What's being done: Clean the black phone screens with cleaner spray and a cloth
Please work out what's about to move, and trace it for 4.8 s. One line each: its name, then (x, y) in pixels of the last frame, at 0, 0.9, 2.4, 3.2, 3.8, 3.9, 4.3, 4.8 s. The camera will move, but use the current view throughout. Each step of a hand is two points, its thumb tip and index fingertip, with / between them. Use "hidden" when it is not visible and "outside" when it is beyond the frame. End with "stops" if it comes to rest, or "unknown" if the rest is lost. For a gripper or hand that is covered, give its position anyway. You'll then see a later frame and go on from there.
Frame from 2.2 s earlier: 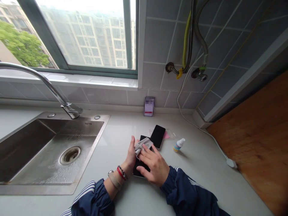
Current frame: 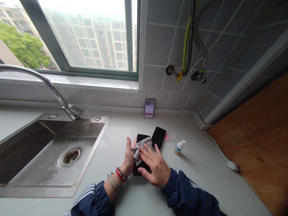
black smartphone: (141, 155) (140, 153) (138, 153) (143, 160) (143, 159) (143, 160) (143, 162) (144, 163)
light gray cleaning cloth: (141, 149) (140, 154) (142, 158) (143, 148) (146, 143) (145, 142) (145, 145) (147, 144)
left hand: (130, 136)/(144, 136) (125, 135)/(142, 134) (126, 135)/(140, 131) (134, 137)/(146, 135) (133, 137)/(145, 134) (135, 139)/(145, 135) (137, 140)/(149, 138) (139, 144)/(148, 142)
right hand: (140, 169)/(137, 152) (138, 173)/(135, 156) (145, 165)/(140, 164) (140, 171)/(137, 156) (147, 157)/(145, 142) (145, 159)/(146, 141) (140, 169)/(138, 149) (143, 164)/(143, 145)

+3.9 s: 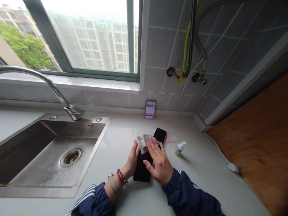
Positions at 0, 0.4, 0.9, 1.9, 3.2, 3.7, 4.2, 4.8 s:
black smartphone: (144, 161) (144, 163) (145, 164) (139, 153) (147, 148) (145, 150) (143, 148) (140, 150)
light gray cleaning cloth: (146, 143) (146, 146) (148, 145) (140, 153) (144, 153) (141, 158) (139, 156) (136, 154)
left hand: (136, 140)/(146, 136) (138, 141)/(150, 139) (140, 145)/(149, 143) (127, 135)/(138, 132) (136, 138)/(133, 142) (137, 143)/(138, 131) (137, 137)/(145, 139) (133, 137)/(148, 140)
right hand: (146, 160)/(147, 142) (141, 170)/(139, 150) (143, 165)/(144, 146) (135, 182)/(135, 157) (156, 158)/(147, 152) (152, 159)/(142, 156) (150, 160)/(140, 156) (140, 171)/(135, 155)

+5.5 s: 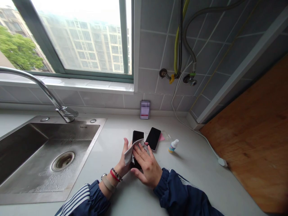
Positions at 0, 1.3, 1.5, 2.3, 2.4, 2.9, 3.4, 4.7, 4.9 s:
black smartphone: (137, 151) (137, 153) (137, 153) (137, 152) (134, 149) (132, 147) (141, 156) (140, 151) (141, 150)
light gray cleaning cloth: (134, 151) (141, 148) (141, 147) (138, 148) (136, 152) (134, 155) (146, 143) (140, 150) (141, 150)
left hand: (127, 137)/(144, 140) (131, 137)/(144, 140) (132, 137)/(144, 138) (132, 137)/(144, 139) (129, 136)/(143, 139) (126, 135)/(142, 137) (137, 142)/(145, 140) (135, 140)/(143, 138) (134, 139)/(142, 137)
right hand: (131, 171)/(132, 149) (139, 159)/(137, 145) (138, 160)/(138, 144) (132, 171)/(133, 149) (130, 176)/(129, 154) (131, 173)/(129, 157) (139, 158)/(143, 140) (144, 162)/(137, 148) (147, 162)/(138, 148)

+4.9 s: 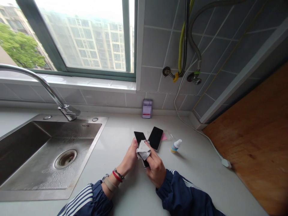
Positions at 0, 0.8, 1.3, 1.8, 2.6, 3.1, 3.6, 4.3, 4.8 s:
black smartphone: (143, 149) (148, 143) (147, 144) (148, 144) (141, 148) (140, 146) (145, 150) (147, 157) (141, 148)
light gray cleaning cloth: (143, 149) (151, 145) (150, 145) (150, 146) (140, 149) (142, 149) (145, 144) (150, 141) (143, 145)
left hand: (137, 139)/(144, 136) (147, 163)/(139, 172) (151, 154)/(144, 161) (147, 149)/(144, 151) (136, 140)/(147, 142) (135, 139)/(145, 140) (139, 142)/(147, 140) (144, 147)/(151, 146) (138, 139)/(148, 139)
right hand: (150, 161)/(140, 148) (152, 154)/(146, 144) (153, 155)/(146, 143) (152, 154)/(146, 142) (145, 165)/(135, 151) (138, 163)/(137, 159) (139, 162)/(140, 148) (145, 154)/(145, 142) (140, 161)/(138, 150)

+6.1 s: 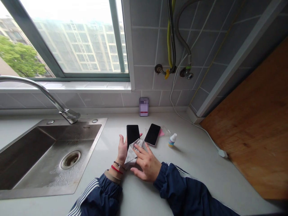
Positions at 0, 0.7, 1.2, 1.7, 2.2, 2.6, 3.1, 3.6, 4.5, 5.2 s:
black smartphone: (134, 142) (136, 146) (142, 149) (142, 148) (132, 142) (133, 142) (140, 147) (132, 141) stops
light gray cleaning cloth: (134, 151) (136, 152) (146, 136) (141, 140) (134, 151) (137, 147) (145, 135) (138, 150) (136, 153) (137, 150)
left hand: (124, 133)/(138, 131) (127, 134)/(139, 132) (137, 138)/(146, 136) (133, 137)/(143, 135) (125, 132)/(138, 132) (128, 133)/(142, 134) (137, 137)/(148, 140) (123, 133)/(136, 130) (125, 134)/(140, 133) (120, 134)/(135, 131)
right hand: (131, 171)/(131, 163) (132, 170)/(134, 164) (141, 148)/(142, 135) (137, 159)/(134, 143) (133, 168)/(129, 159) (137, 157)/(135, 154) (143, 146)/(144, 134) (136, 161)/(137, 160) (136, 164)/(133, 160) (137, 162)/(134, 156)

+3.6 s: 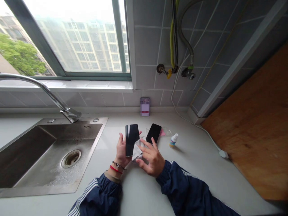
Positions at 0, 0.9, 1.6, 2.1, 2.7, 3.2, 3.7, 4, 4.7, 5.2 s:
light gray cleaning cloth: (139, 149) (137, 153) (138, 150) (139, 151) (135, 149) (132, 151) (136, 147) (136, 146) (136, 144) (138, 143)
left hand: (124, 133)/(137, 129) (126, 133)/(141, 132) (121, 134)/(136, 131) (121, 134)/(136, 131) (121, 134)/(135, 130) (120, 134)/(133, 129) (118, 135)/(130, 129) (120, 135)/(133, 129) (123, 136)/(134, 130) (125, 135)/(137, 130)
right hand: (137, 160)/(138, 160) (137, 164)/(134, 160) (138, 162)/(135, 155) (137, 163)/(135, 157) (133, 167)/(131, 151) (130, 169)/(129, 150) (132, 164)/(132, 146) (131, 166)/(131, 146) (131, 161)/(132, 143) (135, 157)/(135, 142)

